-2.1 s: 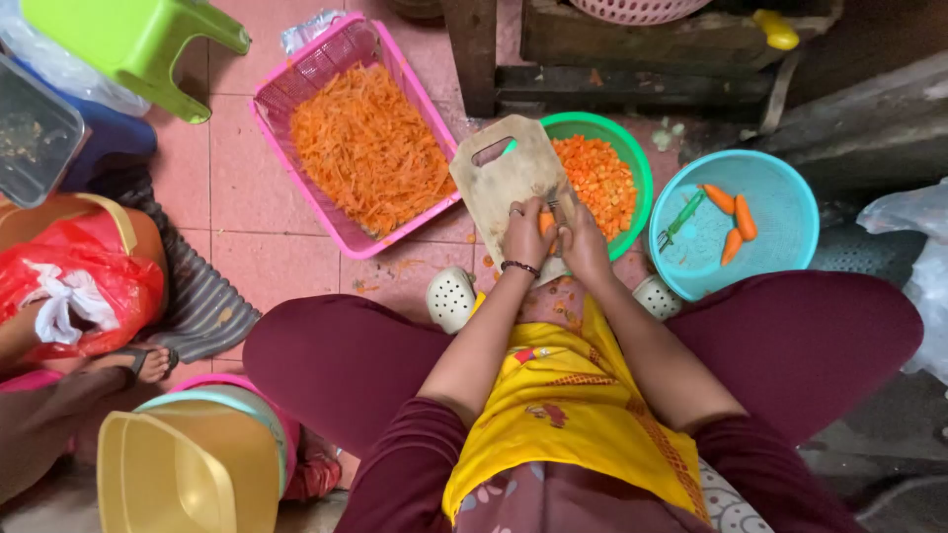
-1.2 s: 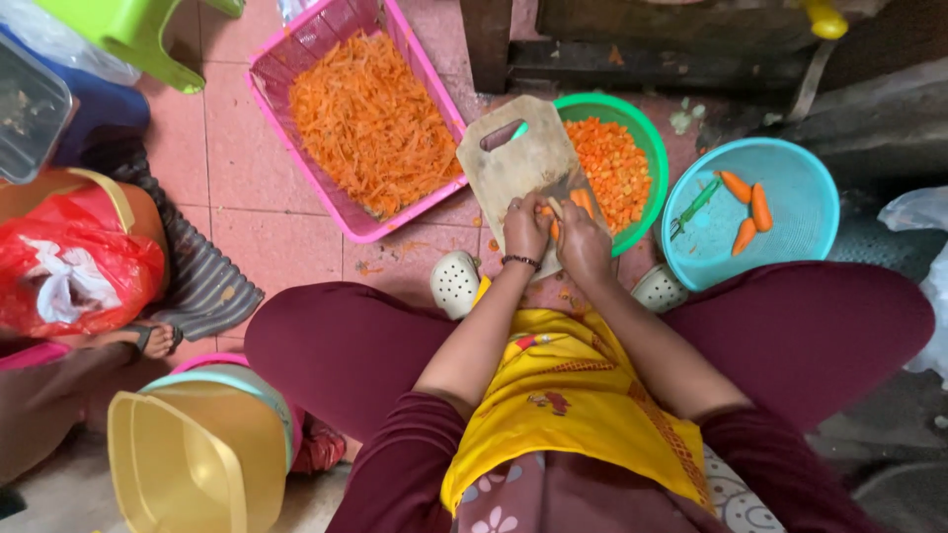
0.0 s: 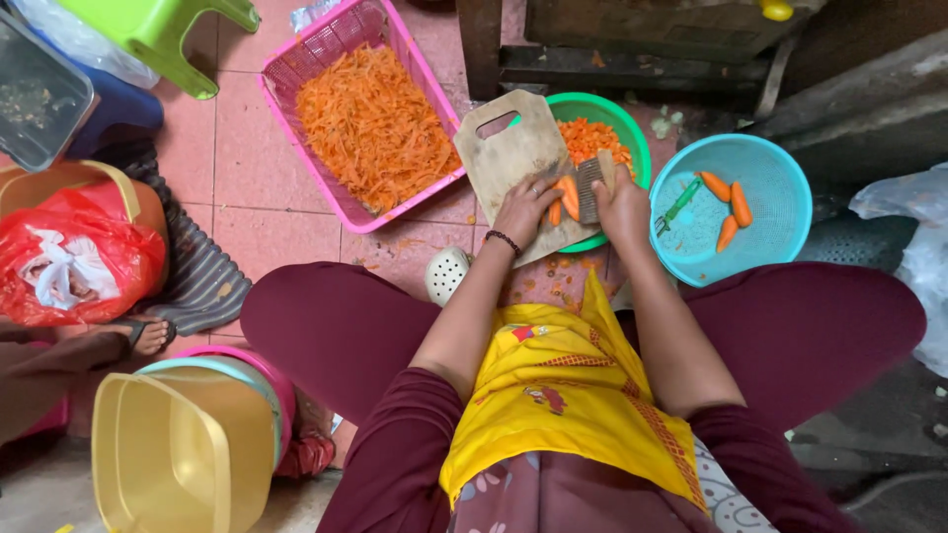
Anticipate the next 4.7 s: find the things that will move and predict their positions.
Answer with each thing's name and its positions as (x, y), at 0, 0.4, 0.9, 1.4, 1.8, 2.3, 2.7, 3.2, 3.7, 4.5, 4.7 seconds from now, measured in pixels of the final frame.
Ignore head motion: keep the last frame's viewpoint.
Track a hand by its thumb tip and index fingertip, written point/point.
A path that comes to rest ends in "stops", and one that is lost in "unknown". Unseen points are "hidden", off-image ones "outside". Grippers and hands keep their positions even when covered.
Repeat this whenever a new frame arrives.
crinkle cutter with wooden handle: (594, 185) (573, 193) (569, 183) (569, 178) (581, 179) (581, 175) (580, 169) (576, 174) (598, 185) (560, 185) (601, 170)
peeled carrot: (563, 200) (541, 199) (551, 198) (559, 200) (566, 206) (566, 198) (563, 195) (561, 196) (575, 198) (512, 127) (542, 184)
left hand: (543, 206)/(560, 195) (536, 216)/(527, 191) (546, 213)/(543, 196) (560, 205)/(560, 192) (567, 216)/(568, 198) (566, 205)/(565, 190) (565, 200)/(562, 190) (557, 198)/(555, 196) (566, 201)/(564, 196) (502, 131)/(498, 115) (534, 181)/(541, 165)
right hand: (596, 187)/(613, 174) (580, 205)/(588, 195) (573, 200)/(576, 193) (576, 202)/(574, 189) (590, 196)/(593, 178) (585, 194)/(591, 187) (582, 193)/(587, 185) (578, 195)/(584, 188) (602, 187)/(614, 176) (561, 213)/(563, 203) (616, 175)/(623, 166)

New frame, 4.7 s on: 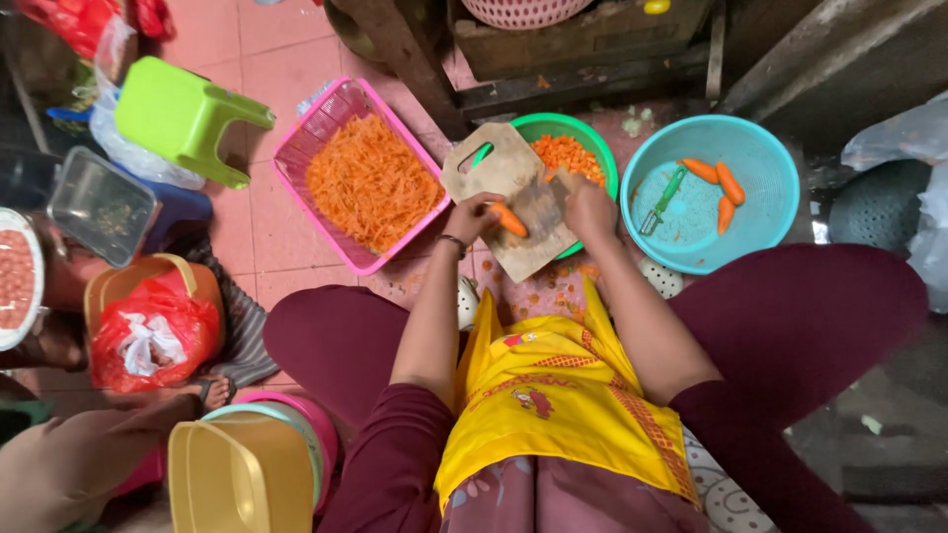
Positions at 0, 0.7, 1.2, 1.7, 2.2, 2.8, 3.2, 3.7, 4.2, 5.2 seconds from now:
crinkle cutter with wooden handle: (554, 197) (511, 197) (516, 203) (511, 200) (512, 207) (546, 200) (529, 193) stops
peeled carrot: (508, 219) (515, 218) (515, 222) (517, 222) (512, 217) (528, 214) (527, 218) stops
left hand: (500, 218)/(504, 202) (513, 218)/(503, 205) (517, 221)/(506, 208) (515, 222)/(506, 212) (507, 219)/(503, 210) (525, 228)/(517, 208) (526, 227)/(523, 211) (524, 229)/(518, 215) (527, 232)/(526, 221) (528, 226)/(519, 211)
right hand: (568, 199)/(574, 190) (519, 211)/(520, 202) (517, 221)/(521, 209) (520, 219)/(520, 206) (515, 217)/(519, 208) (554, 210)/(559, 202) (541, 209)/(537, 191) (539, 208)/(538, 198) (532, 215)/(527, 204) (533, 220)/(533, 212)

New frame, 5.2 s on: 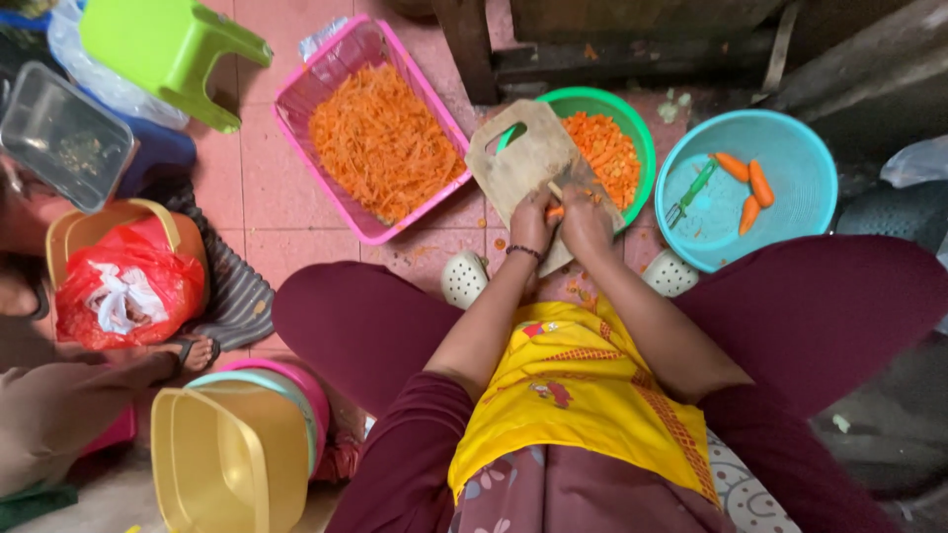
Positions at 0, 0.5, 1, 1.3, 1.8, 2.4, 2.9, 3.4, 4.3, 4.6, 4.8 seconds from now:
wooden cutting board: (535, 178) (535, 178) (535, 178) (535, 178) (536, 196) (536, 206) (515, 198) (532, 193) (547, 177) stops
crinkle cutter with wooden handle: (564, 185) (560, 186) (559, 188) (558, 182) (580, 183) (588, 179) (627, 147) (615, 121) outside outside outside
left hand: (560, 217)/(552, 199) (559, 214)/(551, 210) (551, 216)/(543, 215) (548, 209)/(543, 209) (514, 219)/(480, 178) (511, 225)/(482, 179) (490, 220)/(461, 172) (508, 212)/(480, 165) (756, 233)/(749, 226) (762, 208)/(758, 202) (752, 204)/(759, 181)
right hand: (569, 211)/(569, 202) (569, 216)/(567, 201) (563, 214)/(567, 210) (560, 209)/(563, 204) (590, 197)/(592, 181) (593, 187)/(595, 175) (636, 162)/(638, 150) (623, 146)/(626, 138) outside outside outside

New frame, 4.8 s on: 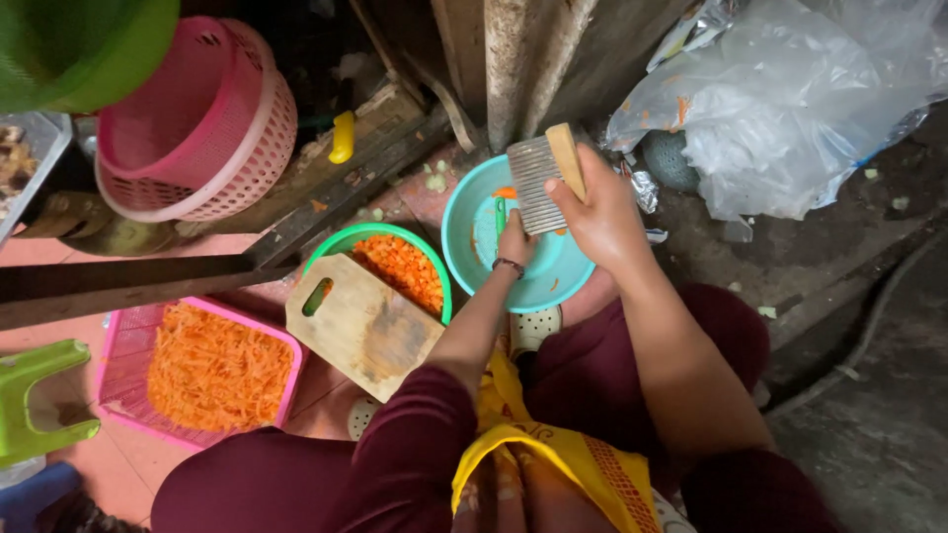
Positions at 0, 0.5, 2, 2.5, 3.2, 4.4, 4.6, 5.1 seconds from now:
crinkle cutter with wooden handle: (545, 179) (404, 292) (381, 344) (384, 348) (395, 418) (386, 353) (380, 357) (368, 354)
peeled carrot: hidden (392, 348) (404, 353) (416, 352) (368, 353) (397, 351) (399, 347) (406, 351)
left hand: (535, 238)/(525, 220) (393, 369)/(377, 353) (393, 379)/(377, 362) (406, 372)/(392, 360) (358, 373)/(331, 367) (376, 374)/(368, 360) (380, 363)/(366, 357) (384, 366)/(369, 361)
right hand: (544, 184)/(556, 172) (417, 301)/(419, 286) (397, 351)/(388, 329) (408, 360)/(387, 348) (415, 430)/(408, 422) (393, 366)/(397, 348) (396, 373)/(396, 360) (383, 368)/(379, 353)

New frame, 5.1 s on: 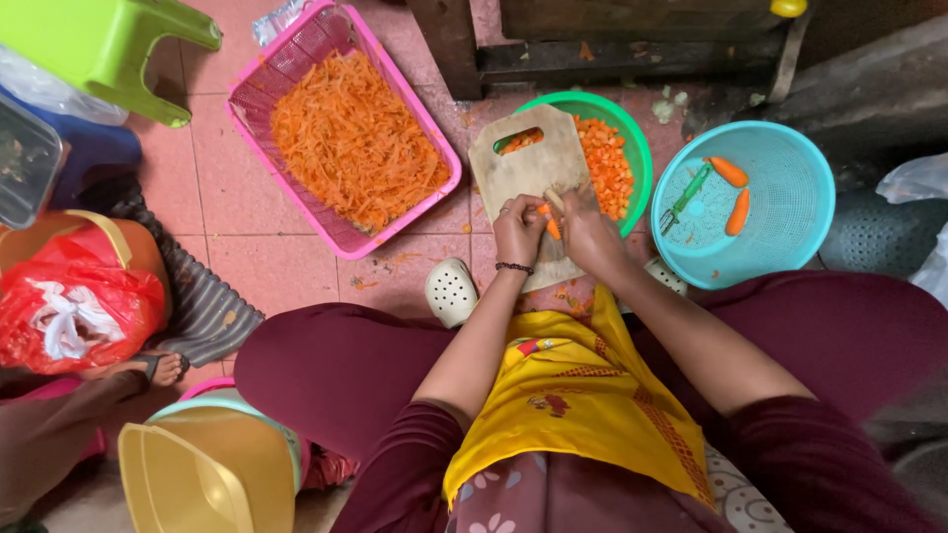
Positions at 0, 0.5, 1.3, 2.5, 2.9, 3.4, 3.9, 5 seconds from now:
crinkle cutter with wooden handle: (560, 200) (558, 207) (550, 204) (560, 206) (559, 211) (544, 208) (544, 206) (583, 183)
peeled carrot: (550, 221) (547, 221) (547, 232) (543, 223) (531, 222) (533, 223) (533, 225) (568, 204)
left hand: (549, 220)/(542, 207) (549, 221)/(541, 209) (545, 226)/(540, 220) (530, 217)/(539, 207) (525, 232)/(517, 217) (532, 232)/(528, 218) (532, 230)/(531, 220) (565, 200)/(573, 193)
right hand: (566, 222)/(567, 207) (557, 226)/(560, 213) (557, 225)/(559, 213) (567, 216)/(577, 198) (564, 220)/(572, 203) (548, 224)/(547, 209) (549, 224)/(551, 213) (591, 195)/(600, 174)

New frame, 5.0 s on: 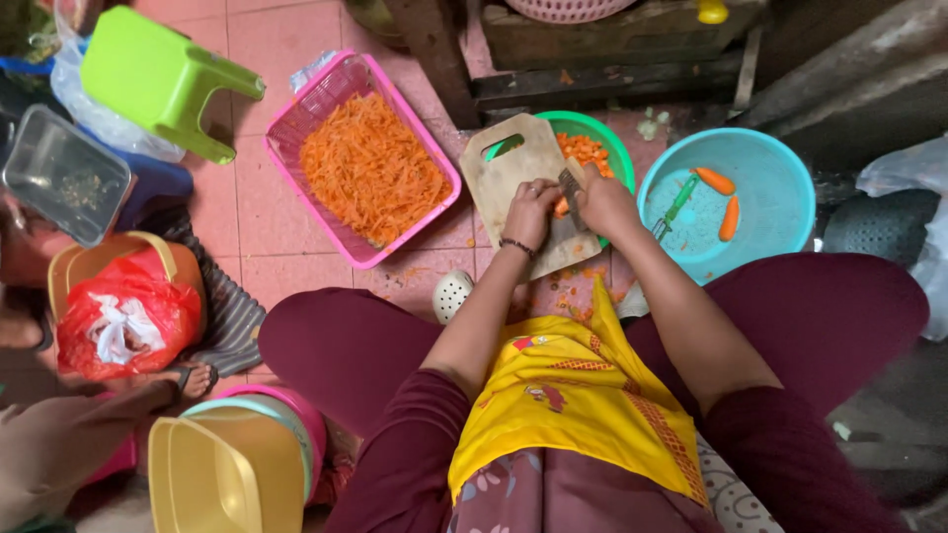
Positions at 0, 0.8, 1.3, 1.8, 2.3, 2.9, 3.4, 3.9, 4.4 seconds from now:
crinkle cutter with wooden handle: (572, 185) (546, 218) (550, 195) (543, 197) (540, 205) (565, 182) (558, 187) (548, 191) (544, 193)
peeled carrot: (560, 206) (514, 202) (543, 222) (541, 218) (539, 225) (544, 218) (541, 209) (543, 214) (536, 216)
left hand: (557, 202)/(564, 196) (495, 194)/(490, 190) (539, 217)/(533, 209) (536, 215)/(531, 208) (532, 217)/(531, 218) (534, 216)/(546, 205) (540, 224)/(531, 206) stops
right hand: (580, 195)/(588, 177) (556, 226)/(550, 221) (555, 213)/(557, 200) (559, 219)/(557, 205) (547, 221)/(547, 208) (572, 196)/(577, 183) (566, 203)/(569, 177) (561, 209)/(558, 190) (556, 213)/(557, 204)

